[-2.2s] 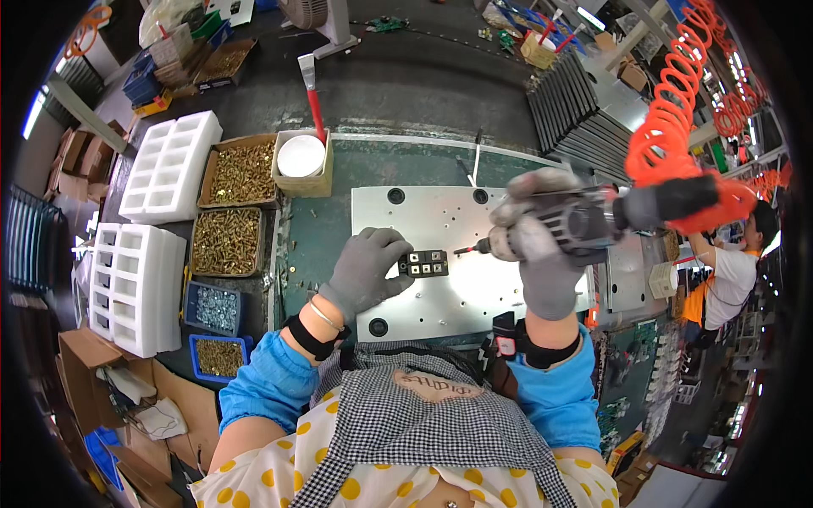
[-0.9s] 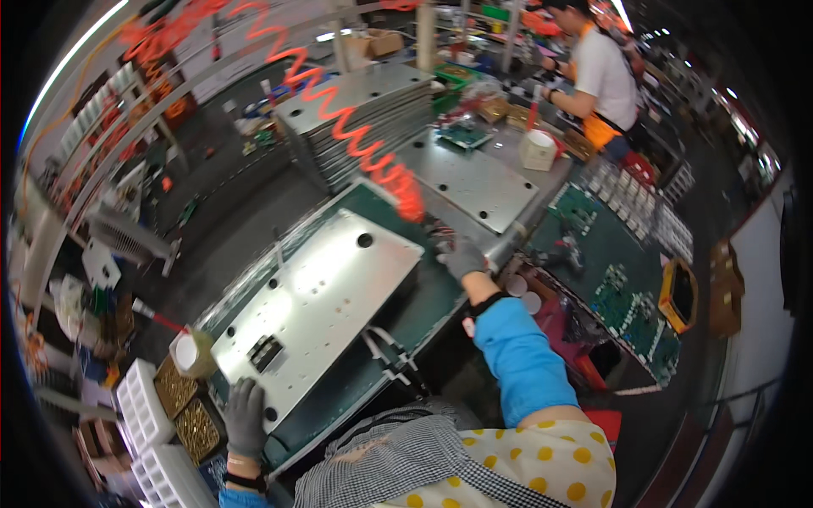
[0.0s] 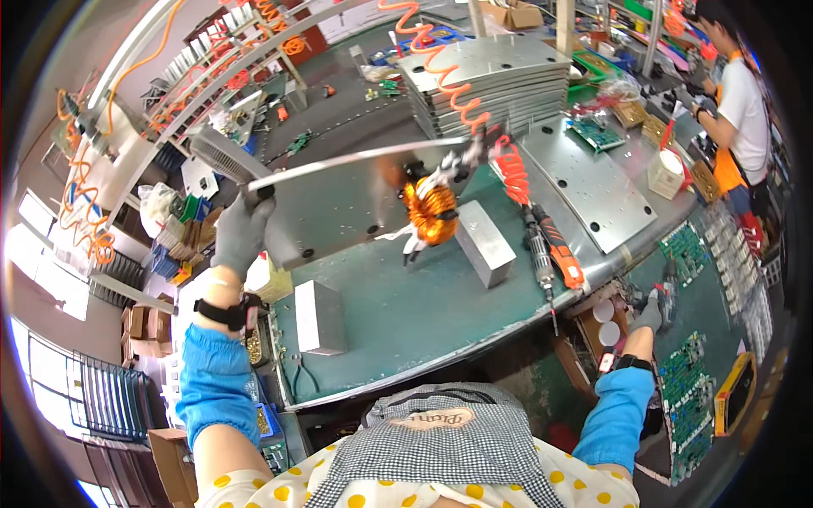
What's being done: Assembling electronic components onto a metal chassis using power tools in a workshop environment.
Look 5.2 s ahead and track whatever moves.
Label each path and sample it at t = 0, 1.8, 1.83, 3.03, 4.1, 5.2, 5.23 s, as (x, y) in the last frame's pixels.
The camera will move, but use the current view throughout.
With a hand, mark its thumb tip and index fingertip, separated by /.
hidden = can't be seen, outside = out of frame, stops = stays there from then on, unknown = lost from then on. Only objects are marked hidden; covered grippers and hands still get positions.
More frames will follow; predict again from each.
metal chassis plate with copper coil: (356, 203) (328, 185) (328, 185) (315, 193) (308, 229) (287, 259) (288, 261)
blue cordless drill: (666, 300) (372, 237) (372, 238) (453, 314) (449, 340) (286, 231) (286, 232)
left hand: (270, 200)/(261, 193) (277, 162)/(279, 175) (277, 162)/(279, 175) (383, 252)/(368, 203) (340, 302)/(340, 215) (321, 304)/(341, 284) (321, 304)/(340, 283)
right hand: (654, 288)/(645, 297) (369, 277)/(375, 249) (370, 277)/(376, 249) (458, 348)/(453, 318) (482, 382)/(477, 340) (326, 261)/(321, 235) (324, 262)/(319, 236)

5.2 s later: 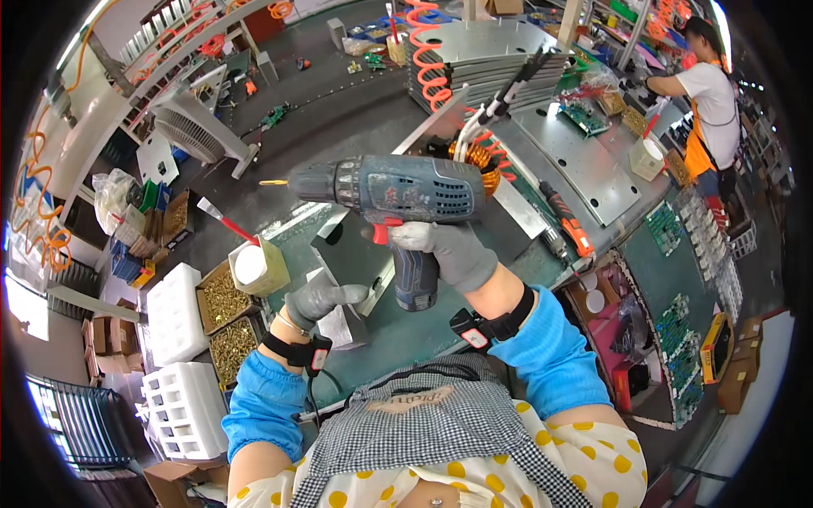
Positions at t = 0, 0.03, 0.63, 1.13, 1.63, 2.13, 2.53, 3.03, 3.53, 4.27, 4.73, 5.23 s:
metal chassis plate with copper coil: (368, 235) (369, 238) (388, 192) (368, 206) (362, 206) (365, 210) (369, 217) (370, 221) (375, 218) (417, 217) (421, 217) (431, 219)
blue cordless drill: (406, 193) (408, 194) (490, 255) (459, 312) (435, 307) (435, 301) (443, 302) (449, 306) (463, 302) (531, 371) (510, 371) (502, 322)
left hand: (360, 293)/(372, 268) (360, 293)/(372, 266) (337, 285)/(347, 261) (325, 279)/(331, 253) (317, 275)/(328, 254) (326, 281)/(333, 259) (338, 284)/(347, 264) (345, 291)/(353, 267) (361, 291)/(363, 261) (426, 307)/(394, 253) (424, 307)/(391, 257) (390, 308)/(381, 263)
right hand: (402, 238)/(380, 207) (401, 239)/(379, 208) (478, 295)/(451, 256) (442, 343)/(445, 312) (414, 334)/(417, 302) (415, 329)/(414, 297) (421, 331)/(417, 299) (428, 334)/(424, 300) (445, 331)/(436, 304) (526, 352)/(526, 330) (527, 364)/(525, 343) (482, 349)/(478, 322)

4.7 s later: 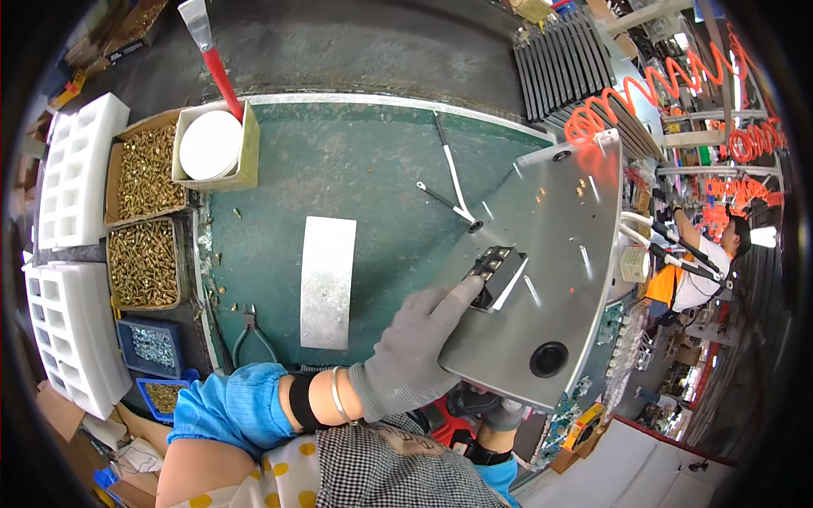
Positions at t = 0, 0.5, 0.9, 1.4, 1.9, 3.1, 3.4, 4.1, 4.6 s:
metal chassis plate with copper coil: (540, 260) (530, 252) (496, 224) (506, 221) (493, 215) (546, 268) (541, 270) (543, 262) (544, 261)
blue cordless drill: (473, 401) (509, 375) (503, 368) (509, 365) (509, 359) (450, 403) (456, 402) (509, 368) (511, 365)
black rectifier module: (495, 276) (474, 265) hidden hidden hidden (493, 273) stops
left hand: (475, 354)/(473, 278) (423, 326)/(451, 274) (392, 322)/(415, 284) (410, 315)/(408, 326) (398, 311)/(400, 311) (459, 350)/(476, 279) (449, 344)/(471, 278) (445, 335)/(470, 268) (441, 333)/(471, 269)
right hand: (496, 406)/(494, 379) (483, 395)/(484, 360) (480, 389)/(485, 354) (490, 388)/(486, 358) (493, 383)/(485, 349) (483, 391)/(470, 360) (487, 391)/(474, 357) (484, 383)/(481, 360) (483, 382)/(478, 359)

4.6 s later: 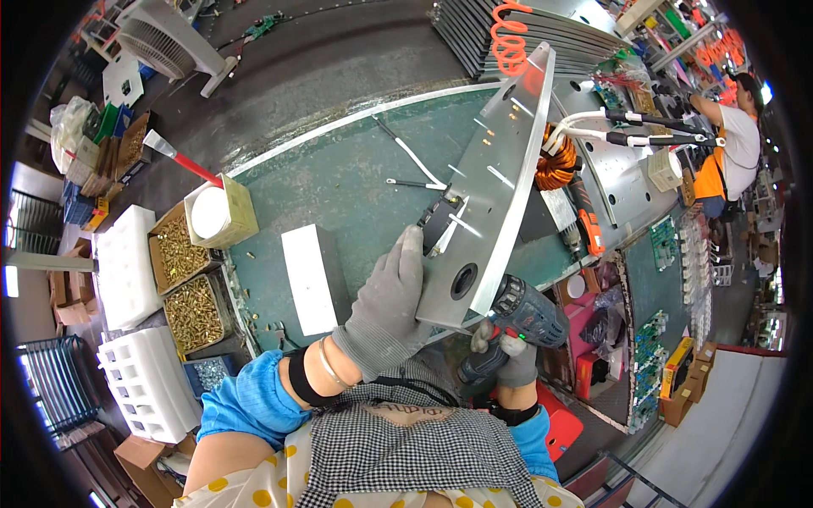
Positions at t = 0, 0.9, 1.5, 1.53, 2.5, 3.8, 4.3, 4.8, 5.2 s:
metal chassis plate with copper coil: (493, 190) (476, 179) (456, 168) (455, 168) (448, 170) (442, 161) (447, 164) (453, 153) (491, 161)
blue cordless drill: (527, 315) (511, 308) (505, 309) (505, 309) (506, 312) (592, 350) (641, 289) stops
black rectifier module: (438, 220) (418, 219) hidden hidden hidden hidden hidden hidden hidden
left hand: (421, 297)/(412, 226) (400, 299)/(390, 226) (381, 298)/(377, 221) (380, 298)/(376, 222) (386, 290)/(389, 281) (358, 268)/(369, 254) (373, 278)/(377, 254) (350, 254)/(364, 185) (356, 233)/(371, 164)
right hand: (500, 341)/(490, 318) (502, 330)/(492, 308) (489, 338)/(476, 314) (489, 338)/(476, 315) (492, 340)/(474, 319) (585, 363)/(571, 335) (658, 290)/(647, 284) (658, 245)/(641, 234) (620, 169)/(591, 157)

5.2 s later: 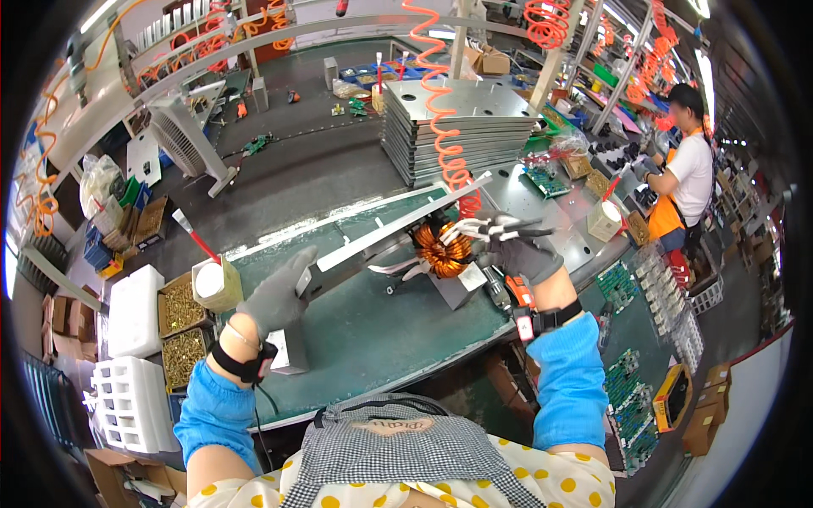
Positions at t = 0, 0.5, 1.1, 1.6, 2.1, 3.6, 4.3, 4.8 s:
metal chassis plate with copper coil: (387, 239) (372, 263) (363, 301) (349, 297) (340, 295) (366, 299) (362, 301) (357, 314)
black rectifier module: hidden (309, 302) (309, 302) (309, 302) (314, 306) (319, 308) (314, 324) (309, 334)
left hand: (302, 293)/(311, 247) (275, 262)/(285, 241) (252, 333)/(253, 295) (260, 329)/(260, 296) (296, 347)/(297, 333) (310, 318)/(317, 289) (317, 348)/(299, 314) (310, 358)/(294, 328)
right hand: (501, 222)/(478, 222) (437, 340)/(435, 326) (448, 364)/(445, 356) (437, 320)/(439, 314) (412, 318)/(412, 311) (471, 285)/(472, 291) (438, 303)/(435, 305) (436, 332)/(440, 328)

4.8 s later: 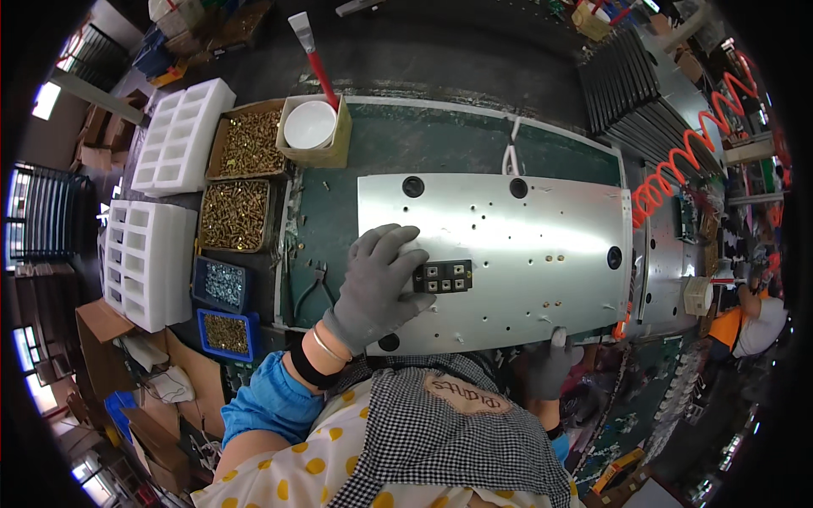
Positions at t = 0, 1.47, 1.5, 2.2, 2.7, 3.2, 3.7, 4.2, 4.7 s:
pneumatic screwdriver with orange coiled hose: hidden hidden hidden (685, 333) (683, 371) (643, 394) (617, 383) (617, 330) (567, 296)
small brass screw: hidden hidden hidden hidden hidden (414, 288) (411, 292) (411, 270) hidden
left hand: (422, 296)/(422, 253) (264, 302)/(247, 289) (257, 300)/(240, 287) (224, 207)/(222, 196) (217, 208)/(216, 205) (368, 253)/(397, 244) (396, 273)/(405, 297) (394, 270)/(401, 265) (400, 288)/(396, 228)
right hand: (558, 327)/(555, 316) (597, 253)/(605, 235) (604, 255)/(611, 239) (683, 334)/(701, 313) (685, 394)/(729, 364) (638, 449)/(733, 387) (585, 423)/(684, 364) (591, 338)/(657, 286) (449, 293)/(503, 239)

